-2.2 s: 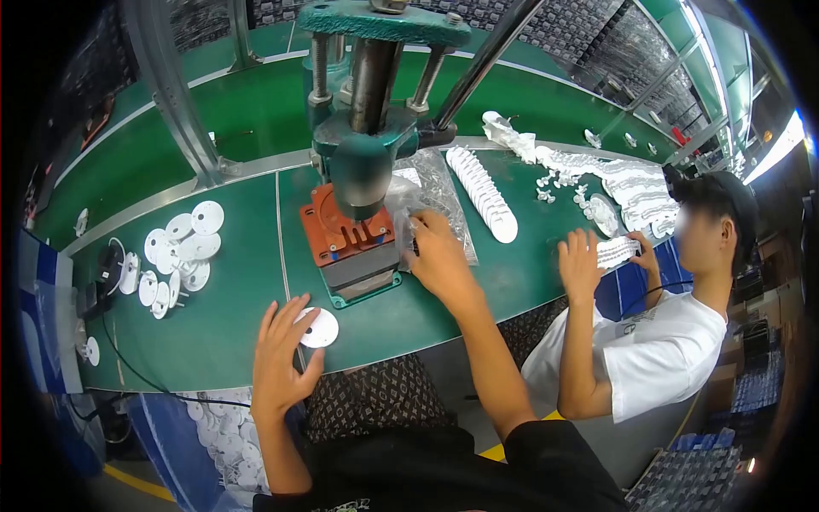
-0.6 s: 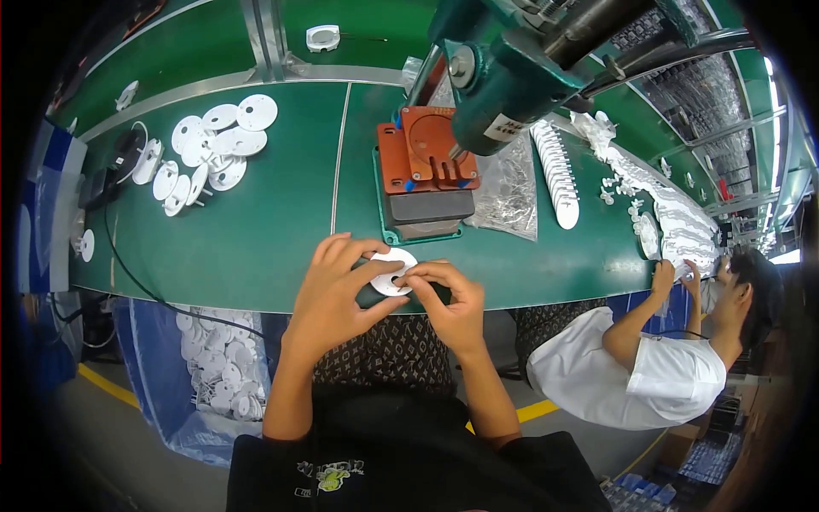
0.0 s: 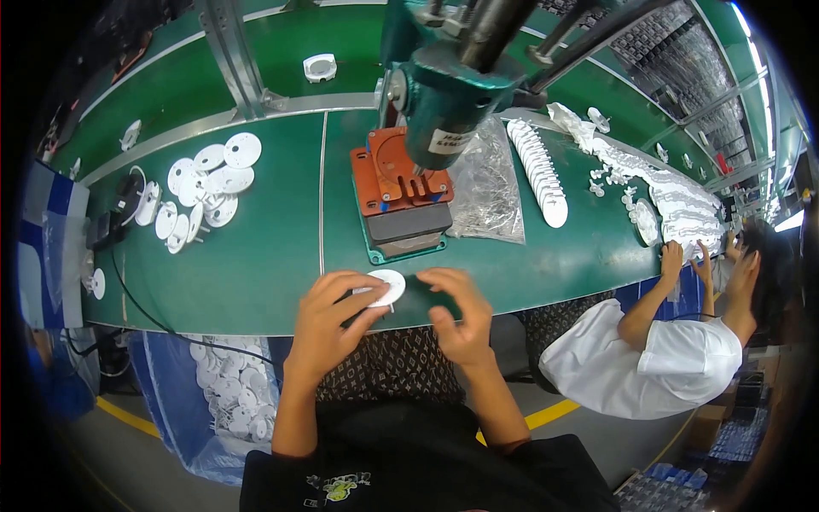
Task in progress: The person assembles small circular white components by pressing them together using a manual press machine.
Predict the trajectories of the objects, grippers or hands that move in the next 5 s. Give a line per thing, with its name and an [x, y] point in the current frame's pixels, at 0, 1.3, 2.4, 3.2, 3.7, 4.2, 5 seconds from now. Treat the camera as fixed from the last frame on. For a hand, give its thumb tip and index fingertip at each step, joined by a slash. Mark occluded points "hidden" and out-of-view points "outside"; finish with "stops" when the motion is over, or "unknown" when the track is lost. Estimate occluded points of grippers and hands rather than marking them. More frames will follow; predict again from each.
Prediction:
white plastic disc: [381, 288] [391, 165] [381, 165] [341, 247] [502, 167] [508, 133] [524, 137]
press lever with red knob: [621, 26] [658, 122] [605, 15] stops
left hand: [383, 315]/[385, 290] [405, 193]/[399, 143] [380, 187]/[376, 149] [356, 261]/[342, 218] [295, 270]/[284, 240] [234, 259]/[207, 246] [214, 261]/[202, 247]
right hand: [423, 300]/[422, 281] [709, 99]/[718, 78] [450, 274]/[459, 257] [438, 281]/[451, 268] [483, 187]/[512, 174] [493, 139]/[510, 137] [471, 340]/[476, 335]

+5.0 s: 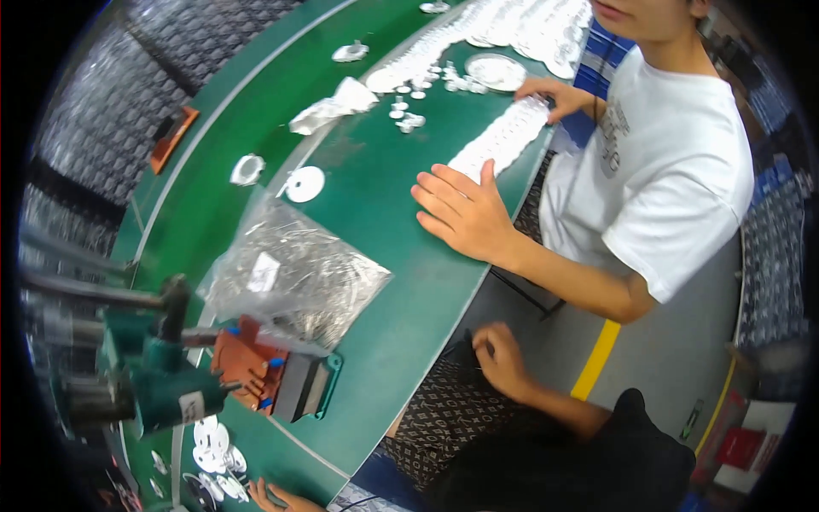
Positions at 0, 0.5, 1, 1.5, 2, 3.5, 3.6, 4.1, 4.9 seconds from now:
white plastic disc: hidden hidden hidden [241, 467] [248, 475] [318, 432] [314, 433] [322, 431] [349, 441]
left hand: [268, 482]/[256, 480] [263, 491]/[258, 486] [270, 484]/[262, 481] [258, 472]/[237, 473] [259, 485]/[248, 482] [341, 421]/[285, 428] [336, 421]/[285, 428] [341, 433]/[297, 428] [374, 442]/[312, 423]
right hand: [479, 346]/[476, 341] [451, 361]/[454, 348] [432, 368]/[432, 357] [386, 425]/[380, 408] [386, 418]/[377, 405] [338, 314]/[334, 300] [337, 315]/[334, 304] [334, 254]/[319, 259] [343, 415]/[347, 411]

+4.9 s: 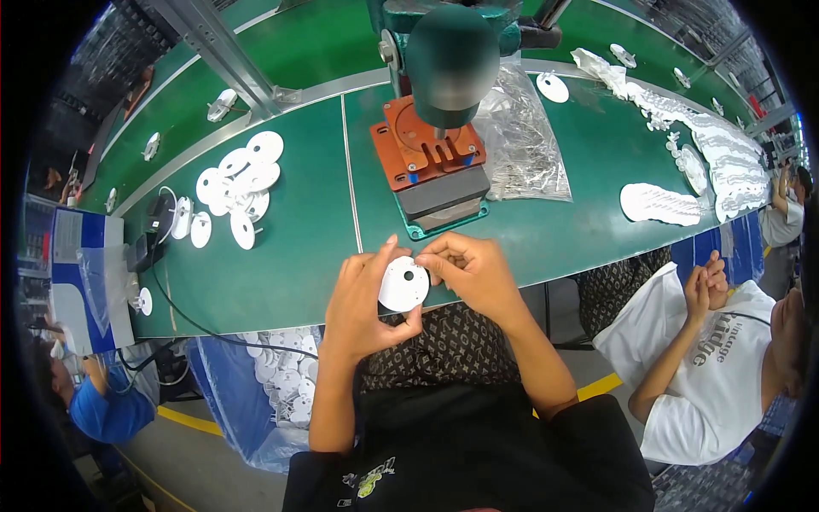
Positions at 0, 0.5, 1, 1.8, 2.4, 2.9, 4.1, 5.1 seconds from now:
white plastic disc: [402, 284] [392, 284] [398, 281] [379, 282] [377, 276] [373, 273] [377, 271] [408, 208]
left hand: [411, 305]/[393, 238] [403, 306]/[394, 243] [405, 305]/[400, 249] [393, 301]/[370, 234] [392, 293]/[380, 232] [386, 286]/[371, 232] [391, 286]/[377, 238] [415, 239]/[425, 214]
right hand: [420, 257]/[420, 258] [416, 264]/[417, 261] [417, 262]/[417, 257] [389, 266]/[392, 240] [381, 275]/[390, 264] [568, 279]/[576, 272] [598, 284]/[613, 271] [428, 309]/[450, 278]

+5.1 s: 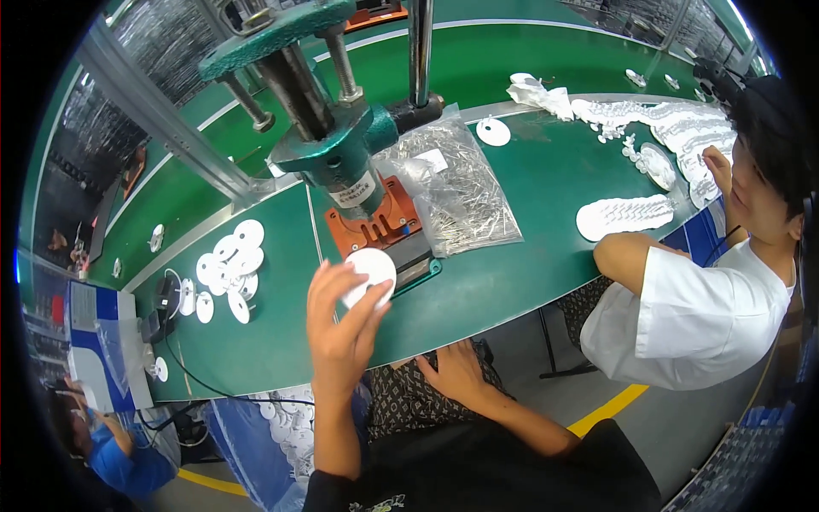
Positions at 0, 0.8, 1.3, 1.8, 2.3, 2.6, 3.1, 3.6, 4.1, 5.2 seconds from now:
white plastic disc: [369, 278] [386, 208] [377, 212] [367, 246] [350, 321] [372, 319] [512, 134] [501, 140] [501, 139] [494, 136]
white plastic disc: [248, 234] [248, 234] [248, 234] [248, 234] [248, 234] [248, 234] [255, 239] [283, 230] [286, 230] [299, 232]
press lever with red knob: [420, 32] [442, 25] [498, 203] [417, 25] stops
left hand: [381, 303]/[381, 281] [406, 231]/[376, 192] [390, 235]/[350, 183] [378, 273]/[345, 241] [346, 338]/[345, 308] [363, 335]/[373, 306] [266, 251]/[246, 230] [285, 247]/[272, 225] [286, 241]/[268, 219] [298, 251]/[296, 221]

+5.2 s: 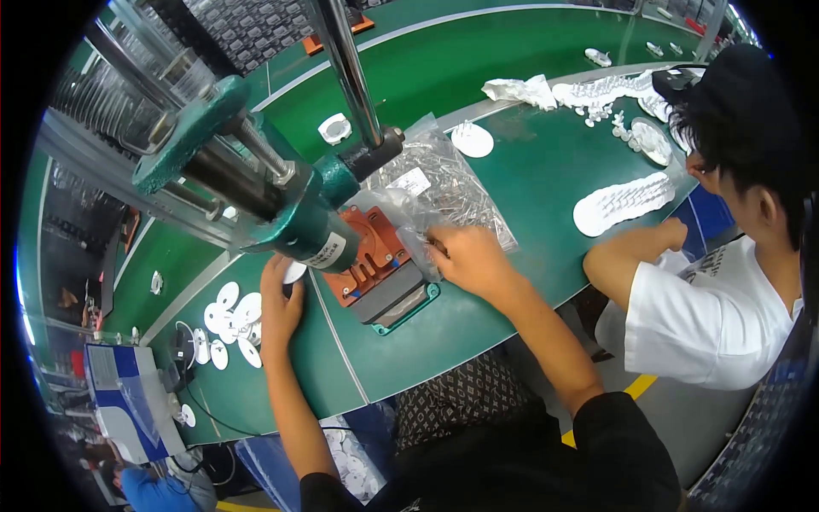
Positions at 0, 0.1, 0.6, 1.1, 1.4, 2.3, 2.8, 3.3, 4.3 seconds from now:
white plastic disc: [293, 270] [291, 272] [310, 299] [333, 318] [363, 341] [371, 350] [370, 352] [371, 351] [353, 258]
left hand: [296, 288]/[288, 260] [298, 285]/[289, 256] [339, 324]/[307, 294] [355, 331]/[339, 309] [382, 354]/[369, 333] [401, 357]/[384, 337] [402, 357]/[385, 336] [399, 356]/[385, 336] [384, 264]/[351, 235]
right hand: [426, 259]/[426, 250] [424, 253]/[420, 233] [441, 263]/[435, 240] [440, 251]/[439, 236] [430, 248]/[429, 232] [402, 342]/[399, 335] [395, 342]/[390, 337] [393, 343]/[384, 341] [423, 322]/[418, 314]

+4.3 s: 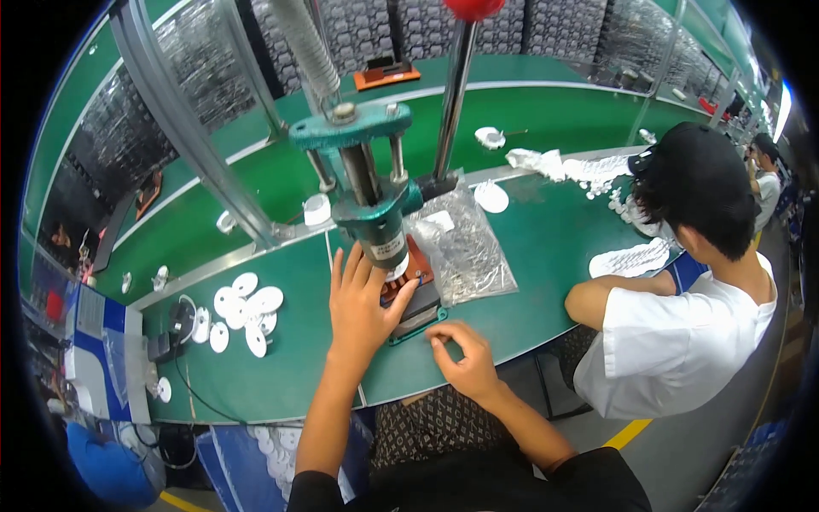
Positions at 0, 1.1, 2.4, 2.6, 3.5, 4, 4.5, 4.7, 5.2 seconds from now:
white plastic disc: [395, 266] [400, 284] [502, 202] [494, 203] stops
white plastic disc: [256, 339] [256, 339] [258, 342] [247, 354] [382, 342] [383, 347] [381, 351] [388, 341] [383, 353]
left hand: [412, 283]/[391, 251] [408, 304]/[385, 265] [262, 344]/[242, 335] [266, 352]/[241, 343] [400, 352]/[390, 325] [404, 353]/[393, 329] [404, 360]/[393, 335] [401, 356]/[395, 333] [384, 364]/[374, 343]
right hand: [436, 338]/[434, 329] [460, 255]/[516, 186] [490, 212]/[503, 196] [495, 191]/[513, 171] [473, 279]/[475, 244] [472, 281]/[476, 262] [476, 284]/[478, 274] [480, 283]/[478, 274] [453, 285]/[452, 281]

